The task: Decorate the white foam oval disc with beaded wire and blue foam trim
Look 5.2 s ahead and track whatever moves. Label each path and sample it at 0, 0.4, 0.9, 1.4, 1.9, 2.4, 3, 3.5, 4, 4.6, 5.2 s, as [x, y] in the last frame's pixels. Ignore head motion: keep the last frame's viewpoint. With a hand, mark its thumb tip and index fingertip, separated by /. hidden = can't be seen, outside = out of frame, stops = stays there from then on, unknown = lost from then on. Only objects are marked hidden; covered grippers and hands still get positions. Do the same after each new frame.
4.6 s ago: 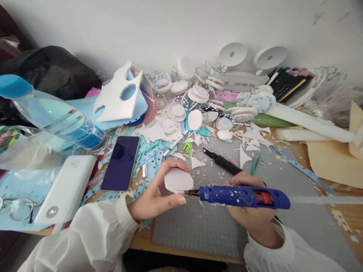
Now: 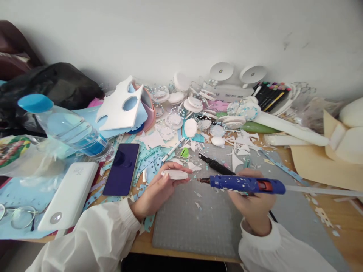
white foam oval disc: [175, 175] [173, 175] [176, 181] [178, 184] [177, 188] [179, 196] [179, 196] [180, 197] [180, 186] [184, 183] [184, 187]
blue hot glue gun: [246, 184] [319, 196] [300, 204] [297, 203] stops
thin beaded wire: hidden hidden hidden hidden hidden [196, 194] [196, 194] [196, 195] hidden hidden [210, 167]
left hand: [168, 173]/[182, 169] [167, 172]/[178, 168] [175, 191]/[176, 171] [175, 189]/[182, 175] [169, 185]/[186, 178] [170, 186]/[190, 186] [171, 184]/[192, 187] [172, 183]/[192, 188] [169, 165]/[194, 175] [185, 194]/[188, 173] [184, 202]/[194, 175]
right hand: [227, 180]/[236, 183] [287, 192]/[292, 202] [281, 203]/[292, 209] unknown

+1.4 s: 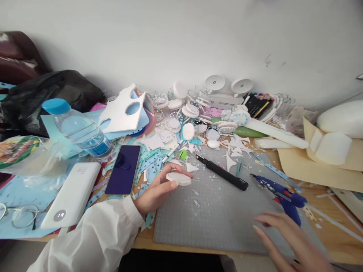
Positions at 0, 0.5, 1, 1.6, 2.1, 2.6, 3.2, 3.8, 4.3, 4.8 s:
white foam oval disc: [179, 179] [178, 183] [180, 190] [180, 189] [181, 190] [181, 181] [184, 178] [184, 182] [185, 185] [186, 188]
thin beaded wire: hidden hidden [195, 188] [195, 188] [195, 188] hidden hidden [207, 163] [208, 163] [199, 172]
left hand: [177, 183]/[182, 172] [172, 179]/[186, 175] [172, 180]/[189, 181] [173, 178]/[191, 183] [174, 178]/[191, 183] [170, 162]/[193, 172] [186, 187]/[188, 171] [185, 194]/[193, 172] [187, 199]/[194, 174] [183, 199]/[195, 179]

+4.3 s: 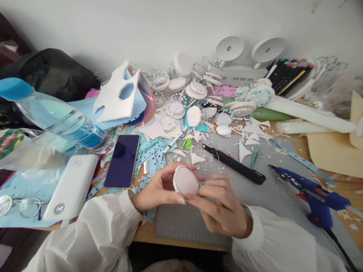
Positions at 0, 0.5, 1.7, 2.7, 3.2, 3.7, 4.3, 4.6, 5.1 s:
white foam oval disc: [185, 183] [187, 187] [187, 184] [183, 186] [183, 188] [172, 204] [179, 213] stops
thin beaded wire: [216, 157] [204, 168] hidden [225, 165] [227, 167] [203, 249] [195, 259] stops
left hand: [187, 203]/[198, 170] [182, 205]/[199, 175] [181, 195]/[200, 176] [177, 205]/[198, 174] [183, 214]/[198, 179] [164, 200]/[193, 215] [184, 204]/[191, 239] [186, 205]/[192, 240] [187, 208]/[194, 240]
right hand: [201, 199]/[187, 198] [202, 208]/[189, 207] [201, 203]/[186, 202] [206, 194]/[189, 207] [204, 196]/[188, 208] [224, 178]/[214, 176] [190, 201]/[188, 205] [192, 201]/[190, 207] [192, 202]/[193, 208]

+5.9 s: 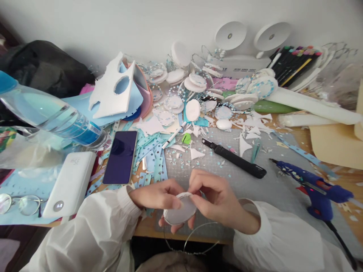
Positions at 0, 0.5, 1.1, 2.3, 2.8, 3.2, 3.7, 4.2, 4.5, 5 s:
white foam oval disc: [180, 209] [180, 209] [179, 207] [181, 174] [176, 170] [175, 179] [176, 182] [177, 186] [177, 173] [193, 187]
thin beaded wire: [193, 252] [193, 253] [193, 253] [194, 173] [205, 175] [199, 181] [203, 174] [201, 173] [192, 156] [183, 166]
left hand: [188, 208]/[193, 234] [185, 206]/[193, 234] [182, 200]/[191, 231] [180, 201]/[187, 157] [164, 174]/[191, 159] [163, 171]/[193, 177] [166, 176]/[194, 175] [167, 177]/[197, 182] [171, 177]/[186, 161] [172, 163]/[183, 161]
right hand: [188, 196]/[194, 204] [189, 198]/[193, 205] [190, 195]/[188, 199] [200, 174]/[198, 179] [206, 176]/[202, 175] [201, 185]/[201, 191] [198, 190]/[194, 168] [194, 189]/[191, 154] [199, 166]/[192, 152] [196, 165]/[192, 172]

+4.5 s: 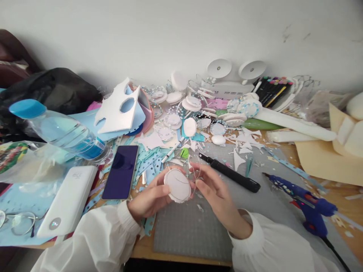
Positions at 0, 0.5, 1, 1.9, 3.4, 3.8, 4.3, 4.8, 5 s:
white foam oval disc: [178, 186] [192, 201] [191, 195] [193, 194] [195, 197] [194, 202] [184, 191] [183, 187] [181, 185]
thin beaded wire: [191, 170] [183, 179] [185, 183] [187, 182] [188, 184] [191, 177] [202, 173] [194, 185] [191, 182]
left hand: [172, 190]/[185, 174] [173, 176]/[182, 175] [184, 181]/[178, 190] [186, 184]/[186, 191] [188, 186]/[189, 193] [178, 187]/[187, 169] [191, 212]/[192, 171] [191, 207]/[188, 168] [189, 202]/[188, 173]
right hand: [197, 180]/[191, 166] [195, 179]/[191, 185] [189, 183]/[188, 189] [195, 180]/[193, 184] [192, 182]/[192, 185] [198, 175]/[204, 188] [204, 174]/[200, 164] [196, 202]/[191, 198] [197, 199]/[189, 198]

